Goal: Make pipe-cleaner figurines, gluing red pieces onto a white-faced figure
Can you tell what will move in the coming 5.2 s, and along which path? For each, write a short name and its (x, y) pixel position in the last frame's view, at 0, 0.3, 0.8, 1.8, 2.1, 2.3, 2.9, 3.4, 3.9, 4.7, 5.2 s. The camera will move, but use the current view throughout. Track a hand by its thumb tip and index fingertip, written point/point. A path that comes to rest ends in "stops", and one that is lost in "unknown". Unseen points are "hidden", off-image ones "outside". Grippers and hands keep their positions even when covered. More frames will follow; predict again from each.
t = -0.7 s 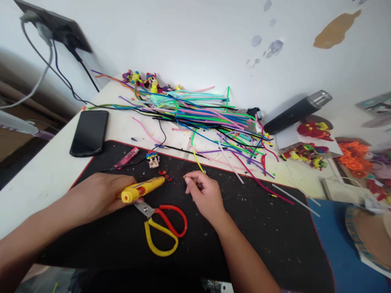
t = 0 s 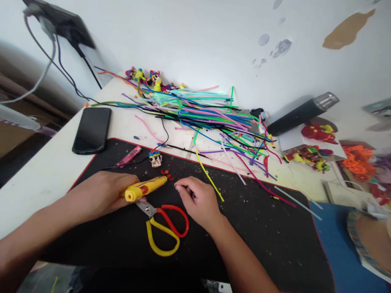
yellow hot glue gun: (145, 188) (145, 189) (145, 189) (145, 188) (145, 187) (145, 187) (143, 188) (142, 186) (122, 143) (121, 136) (120, 136)
left hand: (139, 194)/(132, 194) (139, 194)/(131, 195) (140, 194)/(131, 196) (140, 194)/(131, 195) (141, 194)/(131, 195) (141, 195)/(132, 193) (136, 195)/(129, 195) (136, 193)/(128, 194) (126, 152)/(122, 148) (125, 141)/(118, 124) (165, 175)/(169, 174)

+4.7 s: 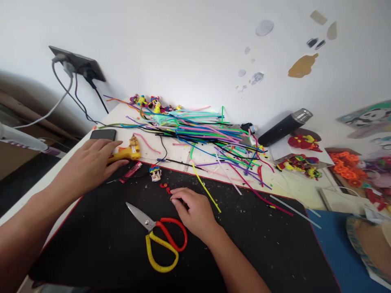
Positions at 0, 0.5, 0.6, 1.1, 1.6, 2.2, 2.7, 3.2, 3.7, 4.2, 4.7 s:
small red pipe-cleaner piece: (169, 190) (169, 190) (169, 191) (170, 191) (170, 191) (170, 191) (172, 192) (175, 192) stops
left hand: (129, 157)/(123, 143) (165, 187)/(168, 186) (165, 187)/(167, 187) (169, 185)/(169, 187) (169, 187)/(168, 189) (168, 187)/(167, 190) (170, 186)/(168, 191) (174, 188)/(171, 193) (175, 189)/(173, 195) (177, 189)/(176, 193) (177, 190)/(173, 195)
right hand: (175, 200)/(169, 201) (175, 200)/(169, 201) (175, 200)/(169, 201) (175, 199)/(169, 200) (175, 199)/(169, 201) (175, 199)/(169, 201) (179, 193)/(174, 195) (180, 193)/(176, 194) (179, 193)/(174, 196) stops

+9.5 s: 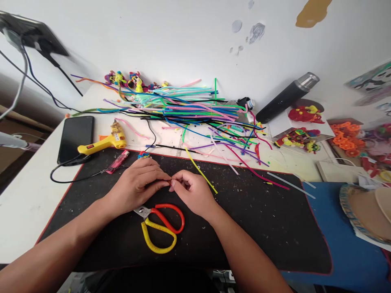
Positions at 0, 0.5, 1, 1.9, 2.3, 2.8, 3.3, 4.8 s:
left hand: (167, 180)/(170, 181) (168, 181)/(165, 185) (163, 172)/(161, 177) (170, 178)/(170, 180) (169, 178)/(168, 182) (170, 176)/(169, 180) (170, 180)/(168, 181) (170, 181)/(169, 183)

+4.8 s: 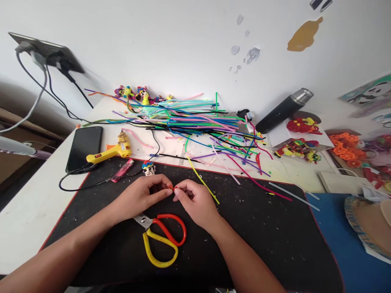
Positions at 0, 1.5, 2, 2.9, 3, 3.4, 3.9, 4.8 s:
small red pipe-cleaner piece: (173, 189) (162, 178) (172, 192) (179, 188) (182, 187) (182, 186) (179, 190) (180, 190)
left hand: (173, 190)/(171, 193) (162, 179)/(167, 186) (172, 190)/(168, 201) (171, 188)/(173, 187) (161, 179)/(167, 172) (152, 184)/(154, 171) (178, 194)/(177, 187) (172, 190)/(167, 193)
right hand: (176, 190)/(173, 193) (177, 186)/(177, 189) (175, 187)/(175, 187) (181, 185)/(181, 189) (184, 183)/(183, 187) (184, 184)/(184, 187) (182, 187)/(182, 190) (182, 186)/(182, 190)

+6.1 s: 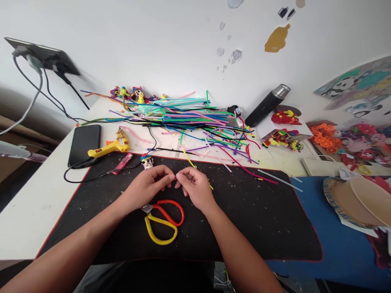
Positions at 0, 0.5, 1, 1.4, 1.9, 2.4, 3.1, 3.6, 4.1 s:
small red pipe-cleaner piece: (175, 177) (176, 177) (175, 176) (174, 176) (169, 177) (167, 178) (167, 179) (169, 180) (170, 182)
left hand: (179, 175)/(172, 184) (178, 175)/(173, 184) (174, 174)/(170, 183) (174, 175)/(170, 183) (145, 164)/(145, 167) (149, 167)/(154, 168) (144, 164)/(148, 170) unknown

